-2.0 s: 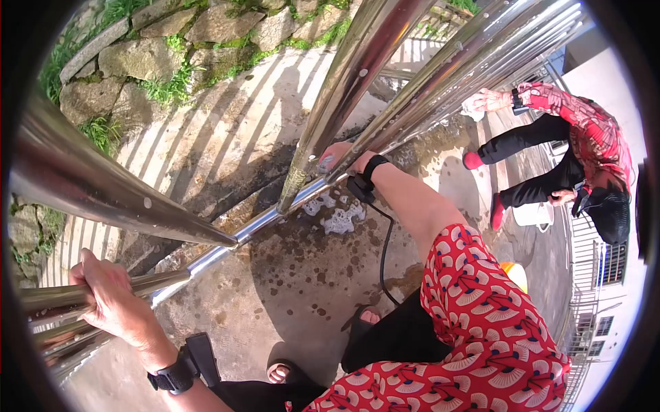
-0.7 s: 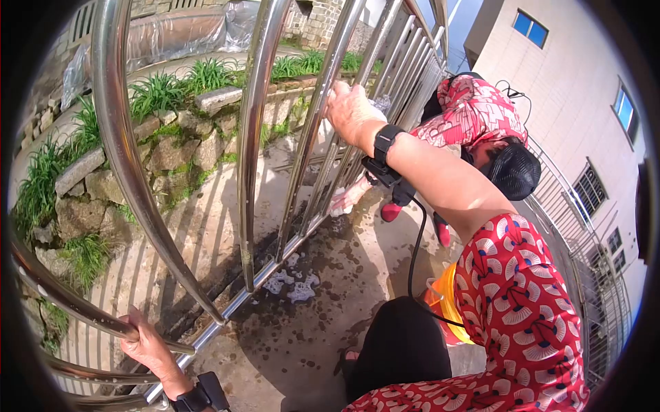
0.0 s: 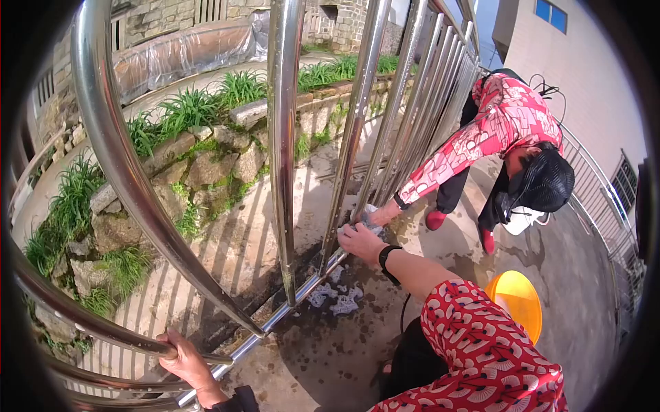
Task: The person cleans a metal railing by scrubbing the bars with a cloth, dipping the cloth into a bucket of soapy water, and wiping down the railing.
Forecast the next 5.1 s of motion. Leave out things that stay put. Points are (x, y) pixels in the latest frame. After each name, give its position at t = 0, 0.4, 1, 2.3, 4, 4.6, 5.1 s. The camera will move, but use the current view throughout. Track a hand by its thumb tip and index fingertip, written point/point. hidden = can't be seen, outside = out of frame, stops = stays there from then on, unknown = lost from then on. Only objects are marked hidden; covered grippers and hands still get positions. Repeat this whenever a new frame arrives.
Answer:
grey cleaning cloth: (368, 217) (377, 121) (418, 79) (367, 222) (344, 241) (348, 242) (351, 242)
left hand: (168, 325)/(179, 341) (169, 321)/(178, 340) (166, 324)/(177, 343) (166, 328)/(175, 336) (71, 238)/(82, 252) unknown
right hand: (356, 245)/(348, 239) (397, 132)/(376, 125) (418, 53)/(409, 59) (357, 226)/(357, 216) (353, 249)/(348, 230) (352, 250)/(341, 238) (355, 245)/(357, 235)

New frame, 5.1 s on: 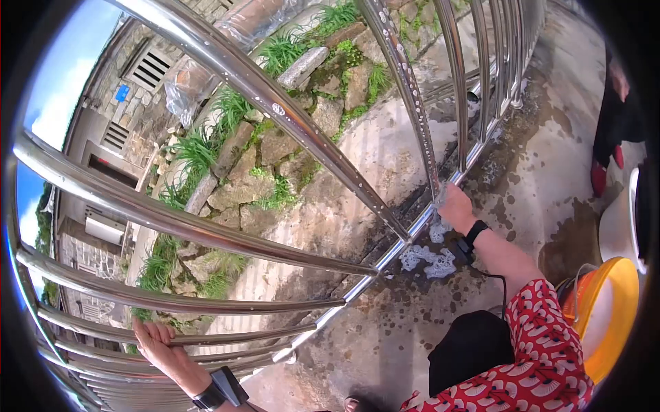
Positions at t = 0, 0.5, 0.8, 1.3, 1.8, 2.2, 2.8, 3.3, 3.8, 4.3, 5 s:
grey cleaning cloth: (440, 198) (326, 100) (267, 104) (314, 105) outside (207, 74) (190, 199) (214, 206) (236, 213) (160, 206) (349, 234)
left hand: (131, 317)/(149, 335) (193, 311)/(195, 314) (243, 300)/(246, 305) (241, 298)/(244, 305) (241, 295)/(245, 302) (244, 294)/(247, 300) (238, 301)/(241, 304) stops
right hand: (445, 202)/(447, 188) (314, 128)/(318, 69) (228, 114)/(225, 56) (278, 85)/(282, 65) outside (196, 85)/(192, 46) (167, 199)/(175, 185) unknown

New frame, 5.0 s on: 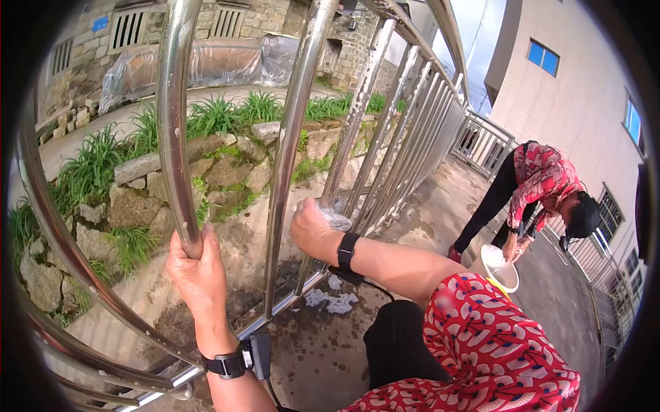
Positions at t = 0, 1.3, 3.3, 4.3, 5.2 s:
grey cleaning cloth: (333, 216) (312, 234) (346, 173) hidden (331, 204)
left hand: (205, 225)/(204, 227) (217, 221)/(209, 230) (209, 221)/(207, 236) (216, 249)/(211, 262) (215, 250)/(214, 268)
right hand: (304, 232)/(306, 226) (300, 253)/(302, 249) (347, 181)/(345, 173) (300, 286)/(298, 282) (348, 177)/(346, 162)

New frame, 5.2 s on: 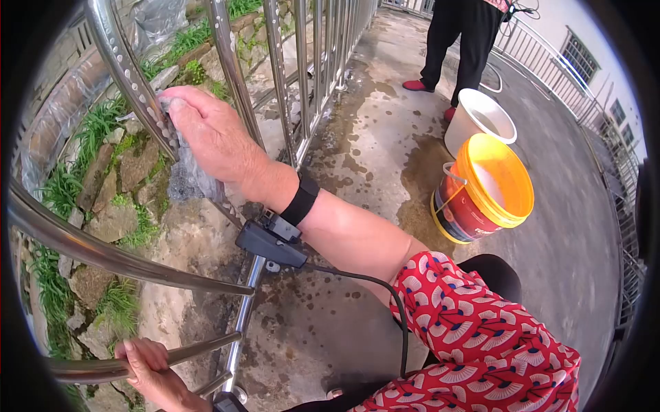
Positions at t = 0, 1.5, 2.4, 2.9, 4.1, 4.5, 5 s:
grey cleaning cloth: (189, 172) (258, 276) (267, 286) (244, 312) hidden (198, 338) (68, 333)
left hand: (122, 335)/(137, 350) (125, 335)/(138, 350) (124, 338)/(142, 355) (122, 340)/(146, 362) (135, 333)/(144, 349) (133, 340)/(139, 347) (105, 355)/(116, 354)
right hand: (182, 118)/(178, 93) (248, 264)/(249, 262) (268, 266)/(264, 264) (238, 297)/(231, 306) (234, 326)/(224, 324) (207, 336)/(187, 330) (90, 340)/(72, 339)

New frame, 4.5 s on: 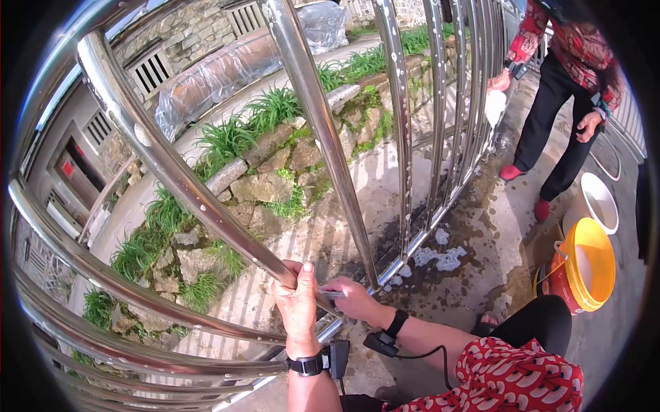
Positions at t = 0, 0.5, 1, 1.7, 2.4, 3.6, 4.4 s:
grey cleaning cloth: (329, 296) (274, 223) (228, 56) (350, 282) (335, 20) (289, 89) hidden
left hand: (306, 261)/(303, 269) (286, 255)/(291, 261) (288, 250)/(292, 258) (292, 254)/(293, 258) (290, 252)/(292, 262) (295, 246)/(291, 260) (294, 247)/(292, 263)
right hand: (337, 297)/(323, 286) (299, 236)/(276, 227) (240, 50)/(236, 46) (367, 287)/(354, 281) outside (254, 58)/(290, 3) (382, 111)/(367, 95)

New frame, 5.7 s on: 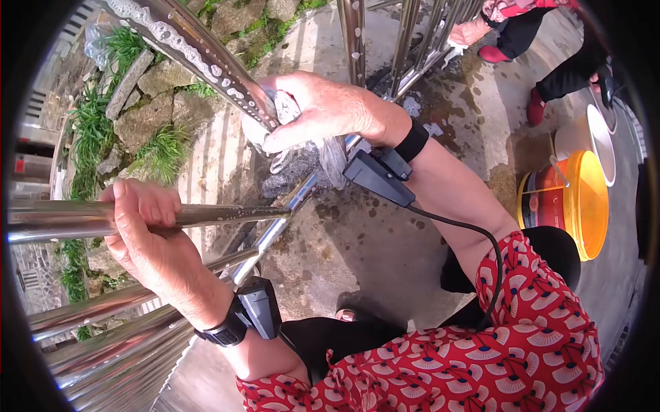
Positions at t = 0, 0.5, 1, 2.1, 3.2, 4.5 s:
grey cleaning cloth: (295, 152) (326, 185) hidden (331, 166) hidden hidden
left hand: (121, 178)/(131, 200) (115, 182)/(127, 199) (122, 179)/(131, 189) (152, 171)/(152, 182) (149, 179)/(155, 186) (159, 185)/(165, 188)
right hand: (273, 147)/(262, 119) (319, 178)/(314, 149) (325, 125)/(323, 122) (307, 129)/(301, 125) unknown

